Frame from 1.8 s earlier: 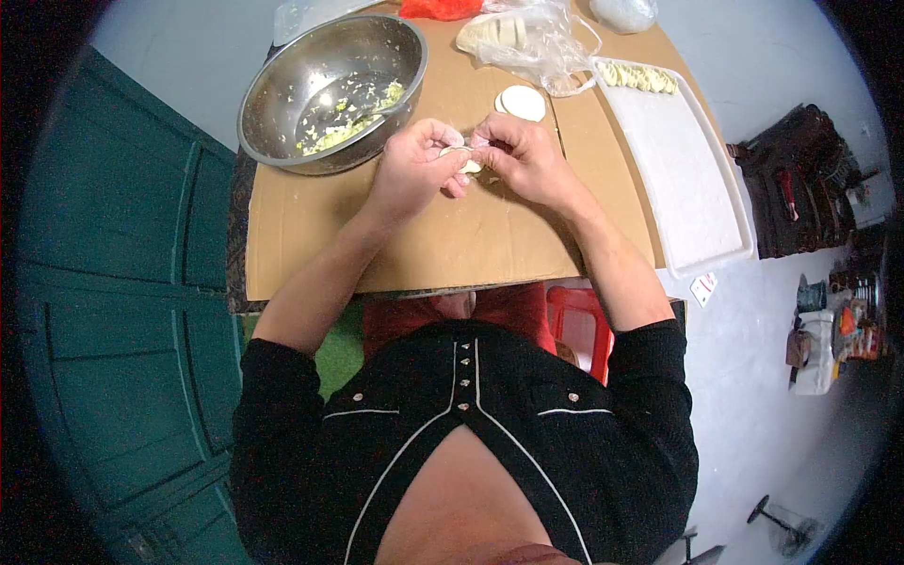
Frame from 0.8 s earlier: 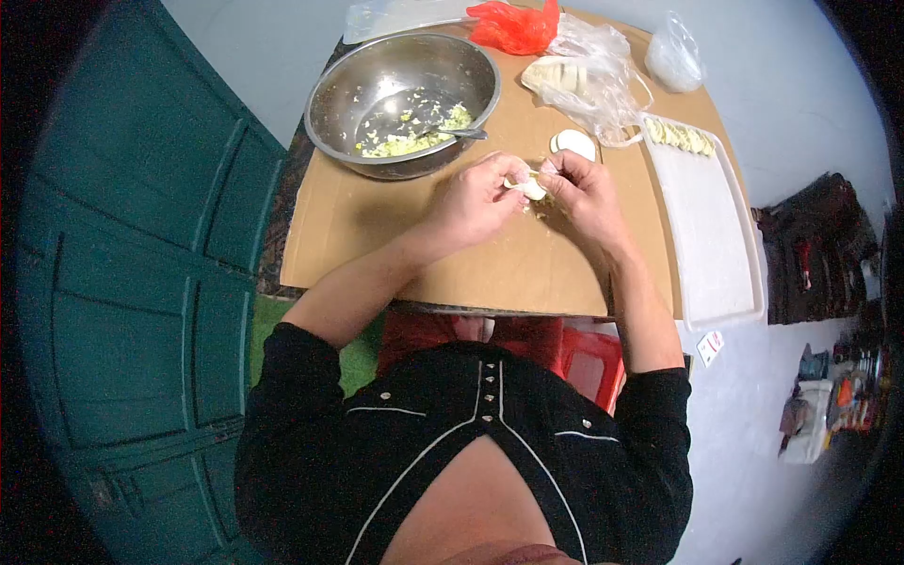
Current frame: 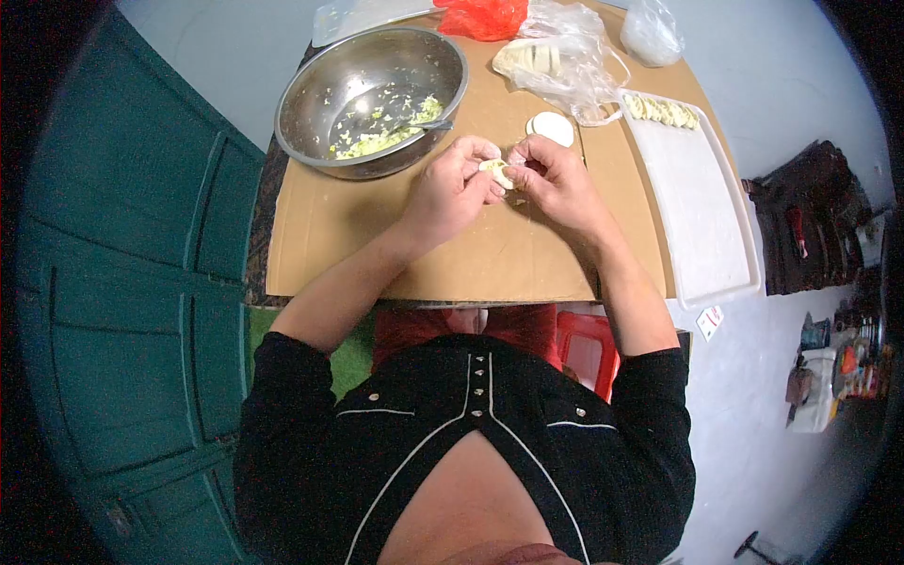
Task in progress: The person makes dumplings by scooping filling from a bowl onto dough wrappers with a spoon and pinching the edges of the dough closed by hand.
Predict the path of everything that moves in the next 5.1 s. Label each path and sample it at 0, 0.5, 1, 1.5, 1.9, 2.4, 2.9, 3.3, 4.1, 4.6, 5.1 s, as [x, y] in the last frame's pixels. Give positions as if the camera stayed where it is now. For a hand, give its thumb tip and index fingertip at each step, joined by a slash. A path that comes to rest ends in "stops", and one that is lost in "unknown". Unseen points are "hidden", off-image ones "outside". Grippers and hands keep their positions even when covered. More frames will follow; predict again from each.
left hand: [488, 173]/[492, 161] [486, 165]/[488, 170] [488, 170]/[490, 172] [491, 183]/[494, 177] [488, 175]/[491, 174] [483, 172]/[485, 171] [485, 174]/[486, 178] [489, 176]/[487, 176] [485, 168]/[494, 163] [497, 172]/[504, 161] [483, 155]/[499, 160]
right hand: [506, 174]/[513, 171] [510, 172]/[518, 169] [509, 177]/[509, 169] [519, 171]/[524, 166] [510, 176]/[515, 172] [513, 175]/[519, 171] [505, 180]/[511, 173] [509, 176]/[514, 169] [514, 168]/[519, 167] [512, 161]/[518, 164] [509, 164]/[501, 147]

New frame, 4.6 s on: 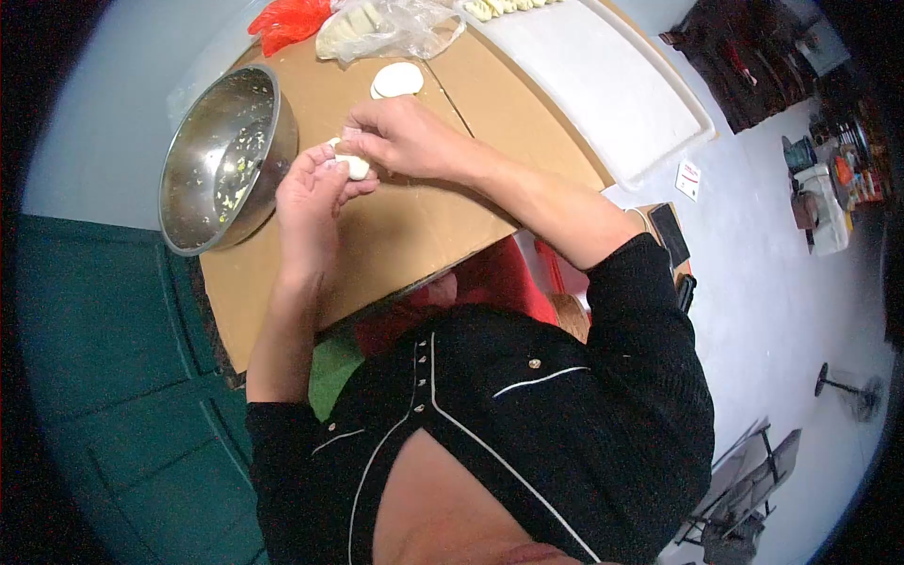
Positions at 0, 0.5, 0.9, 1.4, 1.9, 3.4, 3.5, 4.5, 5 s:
filled dumpling: [349, 162] [338, 165] [339, 172] [340, 170] [344, 168] [332, 154] [333, 154] hidden hidden
left hand: [339, 162]/[345, 145] [317, 155]/[339, 147] [313, 160]/[343, 150] [326, 167]/[349, 159] [340, 170]/[353, 160] [330, 166]/[336, 154] [329, 165]/[336, 153] unknown
right hand: [346, 143]/[358, 139] [345, 147]/[334, 134] [343, 154]/[345, 150] [341, 152]/[350, 156] [343, 153]/[356, 157] [343, 149]/[346, 147] [345, 149]/[347, 147] unknown

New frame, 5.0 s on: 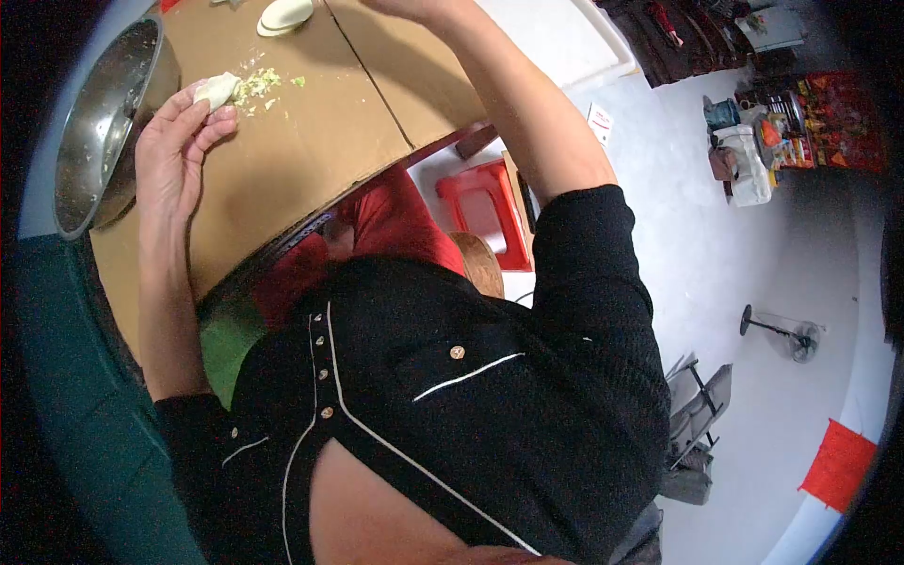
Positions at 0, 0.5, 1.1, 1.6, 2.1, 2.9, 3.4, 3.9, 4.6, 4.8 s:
filled dumpling: hidden hidden [214, 96] [202, 100] [202, 97] [216, 85] [227, 81] [225, 99] outside outside

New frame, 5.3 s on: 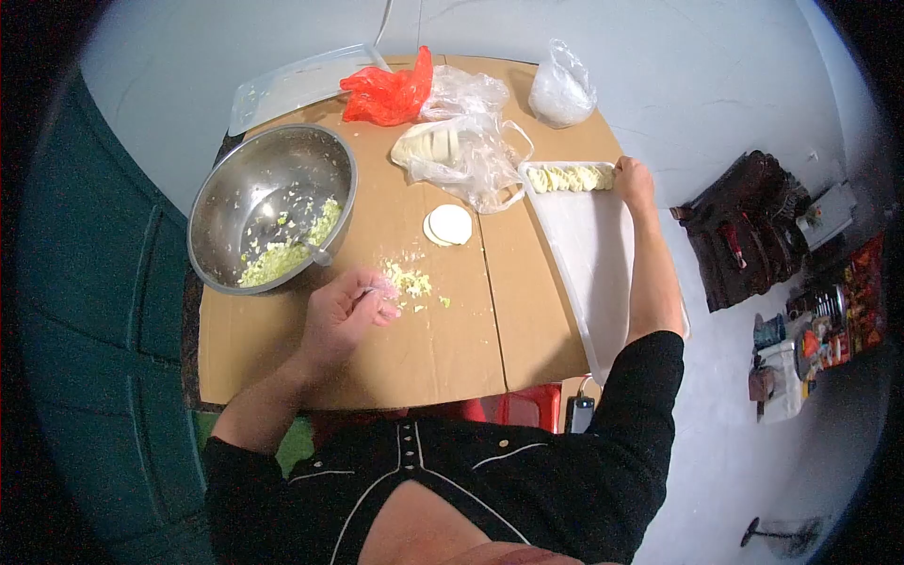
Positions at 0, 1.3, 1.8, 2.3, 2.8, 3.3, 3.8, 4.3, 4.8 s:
left hand: [372, 294]/[382, 285] [373, 286]/[383, 281] [368, 288]/[373, 274] [355, 285]/[361, 269] [365, 299]/[376, 288] [372, 303]/[383, 289] [384, 307]/[394, 293] [364, 290]/[370, 280] [346, 280]/[348, 269]
right hand: [619, 170]/[619, 167] [670, 231]/[668, 221] [541, 341]/[533, 321] [373, 550]/[386, 509] [403, 286]/[422, 273] [427, 218]/[436, 217] [444, 219]/[450, 218] [446, 215]/[450, 211] [447, 222]/[445, 215]

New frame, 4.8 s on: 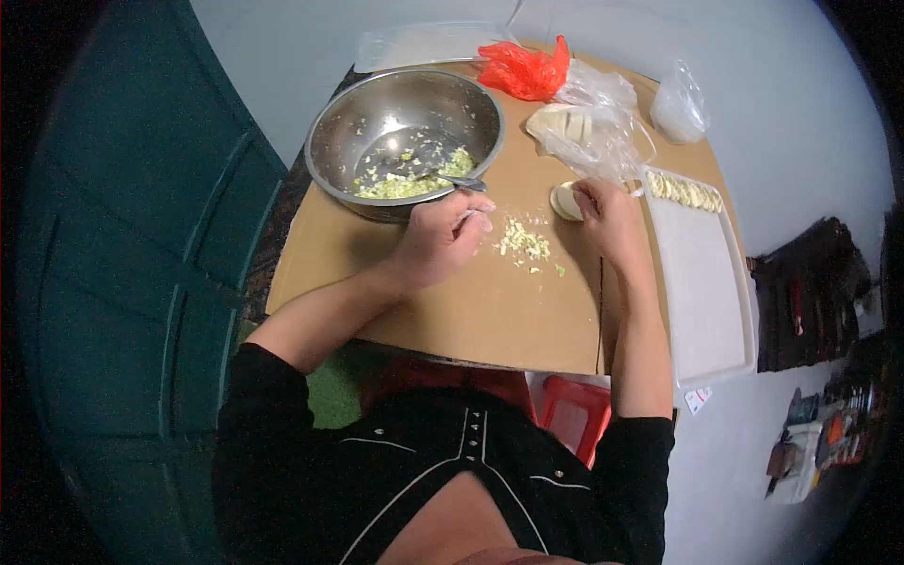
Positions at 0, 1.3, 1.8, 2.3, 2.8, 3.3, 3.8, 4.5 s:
round dough wrapper: [571, 201] [573, 198] [576, 202] [576, 201] [575, 200] [574, 198] [516, 219] [507, 243]
left hand: [480, 222]/[484, 212] [490, 245]/[491, 244] [488, 244]/[489, 244] [482, 242]/[486, 243] [487, 241]/[488, 243] [484, 241]/[490, 236] [498, 237]/[496, 205] [497, 241]/[498, 231]
right hand: [581, 195]/[579, 188] [581, 211]/[588, 199] [596, 201]/[599, 199] [597, 198]/[597, 197] [593, 196]/[594, 194] [595, 187]/[600, 184] [538, 202]/[541, 203] [506, 227]/[510, 233]

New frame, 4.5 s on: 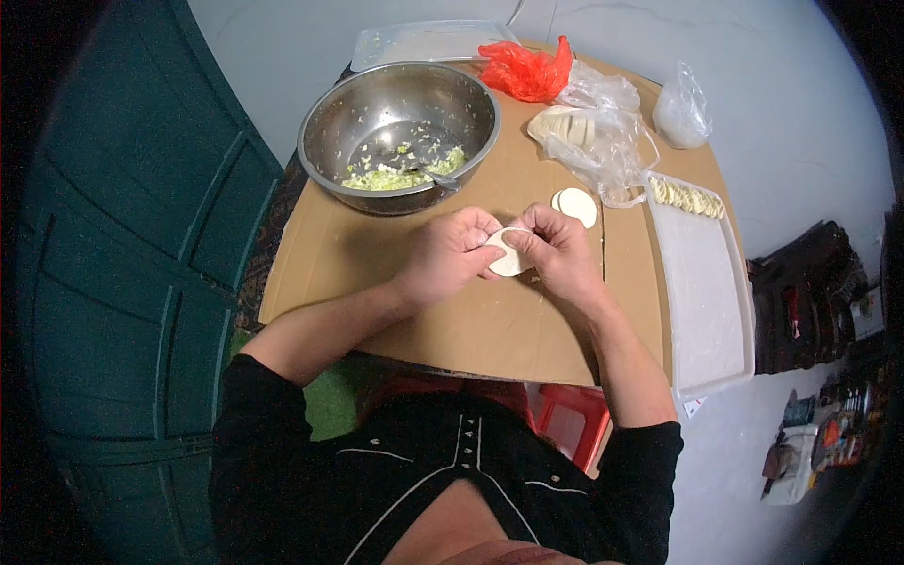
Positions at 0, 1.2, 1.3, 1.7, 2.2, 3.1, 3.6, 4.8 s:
round dough wrapper: [508, 251] [491, 244] [490, 243] [499, 250] [497, 234] [498, 251] [498, 234] [495, 248]
left hand: [498, 248]/[499, 237] [477, 220]/[480, 218] [474, 221]/[478, 218] [494, 250]/[494, 228] [490, 244]/[493, 232] stops

